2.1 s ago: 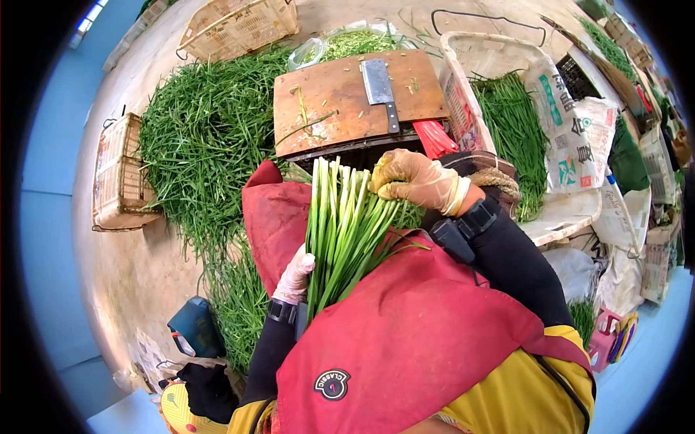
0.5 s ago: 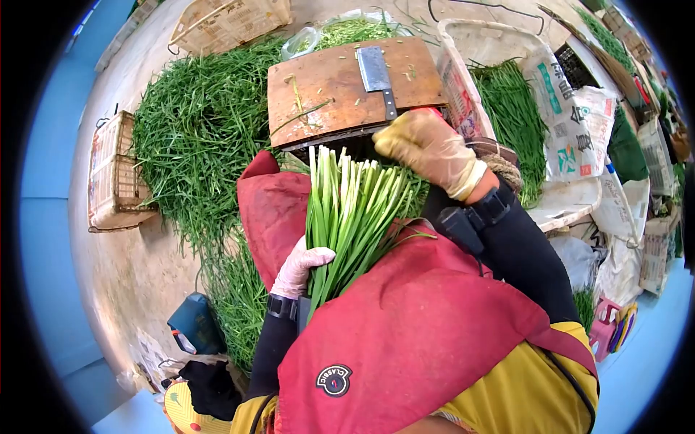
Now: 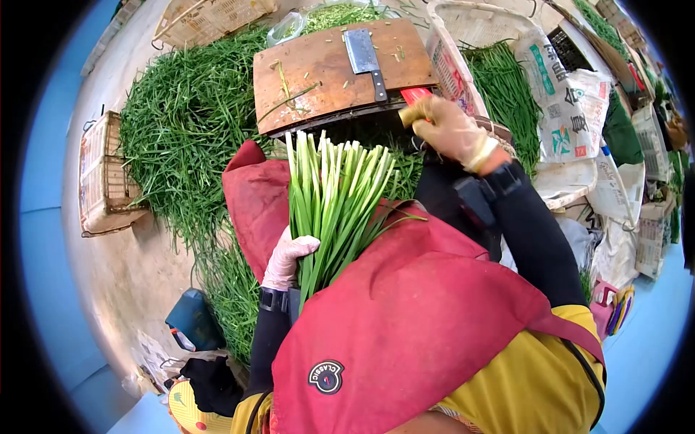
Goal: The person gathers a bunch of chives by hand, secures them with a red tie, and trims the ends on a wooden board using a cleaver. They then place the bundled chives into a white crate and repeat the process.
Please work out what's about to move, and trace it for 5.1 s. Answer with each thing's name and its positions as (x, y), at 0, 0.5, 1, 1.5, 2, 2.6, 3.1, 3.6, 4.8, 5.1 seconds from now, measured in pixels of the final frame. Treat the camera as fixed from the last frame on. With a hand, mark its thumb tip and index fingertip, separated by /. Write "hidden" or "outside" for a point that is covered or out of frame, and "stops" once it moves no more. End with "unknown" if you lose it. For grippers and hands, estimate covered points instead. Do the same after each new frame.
bunch of green chives: (331, 203) (329, 205) (325, 209) (301, 240) (298, 221) (329, 229) (325, 222) (328, 214) (313, 218) (320, 218)
left hand: (312, 241)/(316, 211) (310, 241)/(318, 208) (307, 243)/(314, 209) (292, 262)/(307, 221) (289, 260)/(300, 227) (321, 265)/(333, 227) (320, 246)/(327, 221) (315, 250)/(320, 222) (299, 248)/(307, 210) (323, 257)/(326, 227)
right hand: (412, 124)/(406, 120) (405, 216)/(410, 190) (400, 214)/(384, 188) (458, 105)/(455, 101) (242, 302)/(233, 289) (352, 183)/(349, 176) (348, 215)/(342, 187) (417, 98)/(417, 101) (342, 189)/(324, 167) (345, 196)/(325, 169)

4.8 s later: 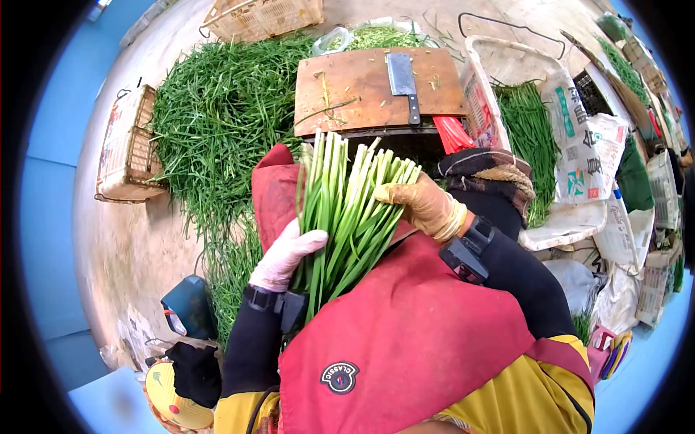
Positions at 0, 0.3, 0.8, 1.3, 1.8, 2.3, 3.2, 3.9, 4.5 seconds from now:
bunch of green chives: (347, 212) (352, 215) (353, 212) (356, 211) (358, 214) (359, 225) (344, 222) (348, 226) (345, 215)
single chive stalk: hidden hidden hidden (398, 168) (444, 142) (340, 228) hidden hidden hidden
left hand: (330, 236)/(339, 207) (348, 251)/(354, 226) (349, 239)/(354, 223) (346, 239)/(350, 224) (340, 241)/(344, 230) (327, 232)/(337, 226) (340, 241)/(343, 225) (346, 245)/(349, 229) (338, 245)/(344, 226)
right hand: (380, 188)/(365, 168) (381, 196)/(364, 170) (385, 192)/(379, 152) (423, 119)/(423, 120) (512, 71)/(489, 58) (364, 142)/(357, 157) (359, 197)/(369, 184) (358, 186)/(336, 181) (431, 113)/(414, 102)

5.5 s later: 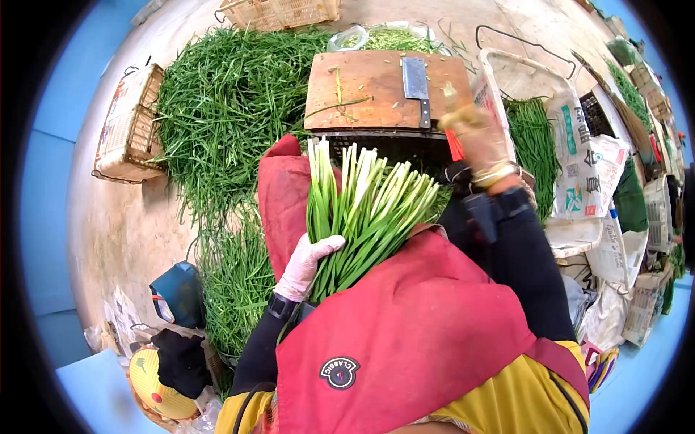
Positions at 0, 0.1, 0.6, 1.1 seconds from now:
right hand: (447, 120)/(448, 124) (481, 116)/(482, 120) (367, 205)/(380, 195) (473, 181)/(474, 171)

